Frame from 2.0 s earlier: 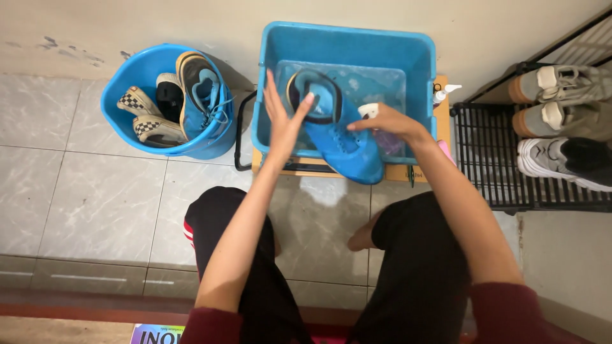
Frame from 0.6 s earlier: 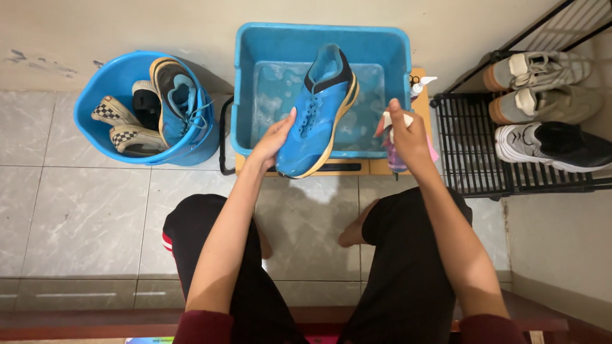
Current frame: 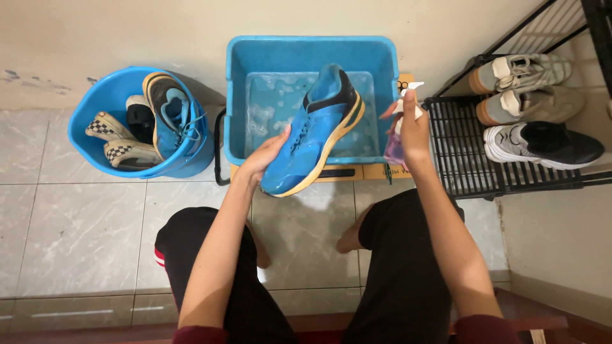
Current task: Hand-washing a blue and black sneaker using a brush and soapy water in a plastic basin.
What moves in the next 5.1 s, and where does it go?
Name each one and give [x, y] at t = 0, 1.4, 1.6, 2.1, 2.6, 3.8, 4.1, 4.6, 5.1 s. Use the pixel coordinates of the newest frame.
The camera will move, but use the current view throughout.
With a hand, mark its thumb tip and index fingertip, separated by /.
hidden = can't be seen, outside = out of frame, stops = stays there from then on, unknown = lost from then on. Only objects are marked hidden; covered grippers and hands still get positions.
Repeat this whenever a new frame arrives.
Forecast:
blue and black sneaker: [314, 132] [312, 127] [311, 127] [311, 118] [328, 132] [334, 149] [332, 147] [334, 146] [328, 139]
purple spray bottle with white nozzle: [398, 138] [405, 143] [404, 142] [360, 153] [376, 136] [367, 121] [389, 102] [368, 172] [385, 159]
left hand: [300, 126]/[305, 135] [301, 126]/[302, 133] [297, 125]/[299, 131] [300, 124]/[286, 114] [285, 121]/[243, 78] [295, 169]/[292, 144] [298, 153]/[295, 124] [310, 145]/[299, 109] [299, 176]/[300, 115]
right hand: [412, 91]/[384, 118] [401, 99]/[389, 126] [402, 98]/[391, 125] [326, 131]/[333, 123] [332, 140]/[332, 125] [341, 143]/[341, 133] [354, 84]/[361, 88] [341, 175]/[353, 146] [357, 147]/[353, 135]

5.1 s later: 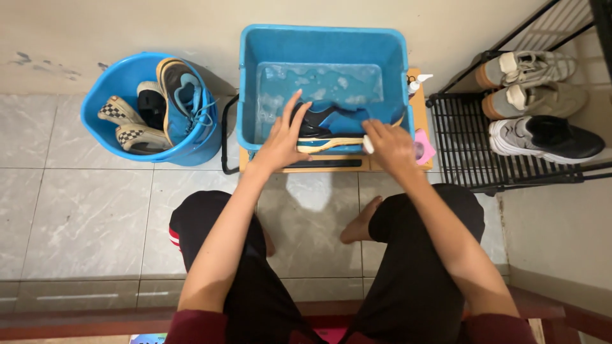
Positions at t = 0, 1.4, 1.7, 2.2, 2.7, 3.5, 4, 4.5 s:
blue and black sneaker: [339, 127] [322, 137] [323, 135] [322, 132] [317, 124] [306, 109] [310, 111] [309, 118]
purple spray bottle with white nozzle: [394, 148] [388, 153] [371, 166] [391, 165] [456, 114] [416, 114] [417, 107] [417, 107]
black and green toothbrush: [395, 161] [395, 161] [395, 161] [395, 161] [395, 161] [395, 161] [410, 163] [424, 165]
left hand: [311, 162]/[314, 101] [309, 144]/[277, 112] [313, 145]/[282, 113] [309, 140]/[270, 114] [295, 137]/[263, 112] [289, 126]/[242, 107] [289, 133]/[252, 110] [290, 137]/[258, 114]
right hand: [367, 136]/[364, 124] [361, 146]/[356, 123] [341, 157]/[347, 168] [366, 138]/[364, 143] [457, 81]/[454, 94] [403, 113]/[416, 101] [404, 144]/[404, 144] [432, 176]/[433, 171]

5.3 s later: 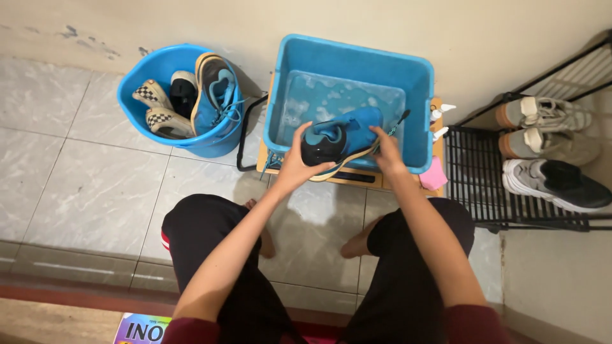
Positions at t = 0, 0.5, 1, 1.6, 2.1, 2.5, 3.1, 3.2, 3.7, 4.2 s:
black and green toothbrush: [394, 128] [388, 125] [397, 110] [376, 132] [350, 157] [372, 153] [362, 161] [370, 158] [377, 144] [372, 156]
left hand: [338, 165]/[311, 119] [342, 143]/[319, 127] [331, 148]/[312, 124] [319, 124]/[307, 122] [317, 130]/[303, 122] [326, 149]/[313, 128] [326, 151]/[313, 129] [327, 151]/[313, 128] [329, 141]/[313, 126] [332, 136]/[314, 124]
right hand: [367, 123]/[373, 131] [358, 122]/[366, 130] [394, 119]/[394, 133] [381, 151]/[373, 161] [354, 170]/[357, 174] [376, 163]/[381, 175] [369, 175]/[371, 182] [372, 170]/[377, 179] [383, 161]/[384, 171] [377, 169]/[379, 175]

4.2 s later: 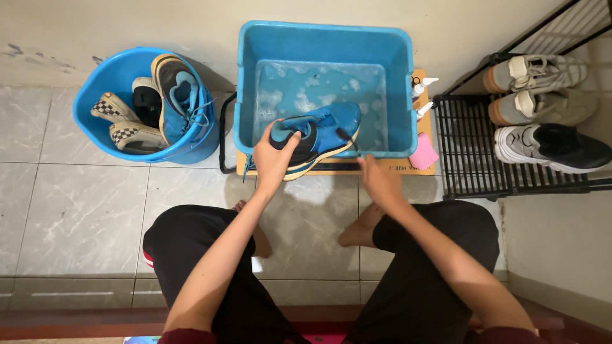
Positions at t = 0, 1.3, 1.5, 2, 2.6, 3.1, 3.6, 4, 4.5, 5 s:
black and green toothbrush: [354, 145] [369, 117] [362, 115] [370, 117] [355, 130] [355, 114] [360, 117] [360, 107] [372, 108] [355, 135]
left hand: [303, 133]/[284, 121] [299, 130]/[284, 120] [300, 130]/[282, 120] [298, 138]/[284, 121] [299, 142]/[282, 122] [303, 142]/[284, 122] [302, 144]/[284, 123] [303, 143]/[285, 122] [302, 141]/[285, 120] [298, 120]/[279, 120]
right hand: [360, 158]/[364, 163] [376, 126]/[384, 134] [368, 125]/[376, 132] [376, 126]/[383, 132] [364, 134]/[365, 144] [359, 122]/[367, 132] [365, 124]/[374, 132] [366, 114]/[368, 125] [374, 115]/[381, 126] [366, 147]/[357, 158]

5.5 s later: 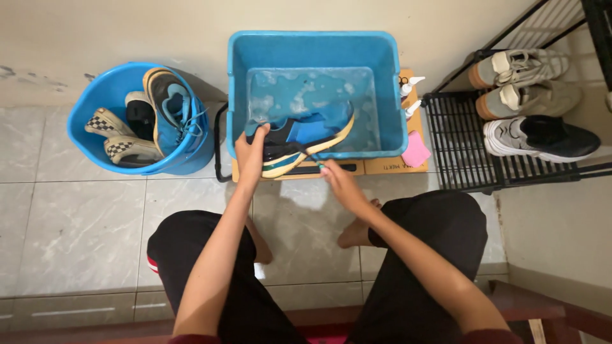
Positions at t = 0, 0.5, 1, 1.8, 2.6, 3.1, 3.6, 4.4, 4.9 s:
black and green toothbrush: [315, 160] [311, 162] [331, 139] [371, 118] [368, 101] [368, 98] [311, 146] [312, 147] [350, 126]
left hand: [271, 119]/[267, 123] [262, 118]/[259, 124] [264, 117]/[262, 122] [299, 165]/[260, 114] [293, 167]/[248, 108] [288, 139]/[249, 118] [283, 134]/[250, 119] stops
right hand: [324, 169]/[320, 170] [322, 168]/[316, 174] [340, 152]/[338, 163] [343, 121]/[356, 128] [336, 111]/[354, 123] [340, 109]/[355, 122] [318, 160]/[324, 166] [318, 160]/[324, 171] [356, 139]/[357, 152]

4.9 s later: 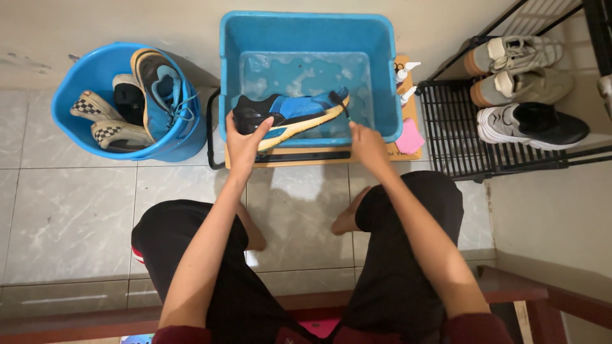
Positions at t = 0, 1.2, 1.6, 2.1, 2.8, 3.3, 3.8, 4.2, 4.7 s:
black and green toothbrush: [345, 111] [345, 111] [354, 98] [338, 120] [346, 89] [320, 126] [349, 108] [351, 97] [286, 148]
right hand: [351, 124]/[351, 138] [348, 126]/[345, 139] [357, 109]/[353, 127] [345, 130]/[343, 141] [351, 98]/[348, 121] [327, 136]/[334, 146] [352, 120]/[355, 138] [356, 106]/[353, 125] [297, 158]/[300, 170]

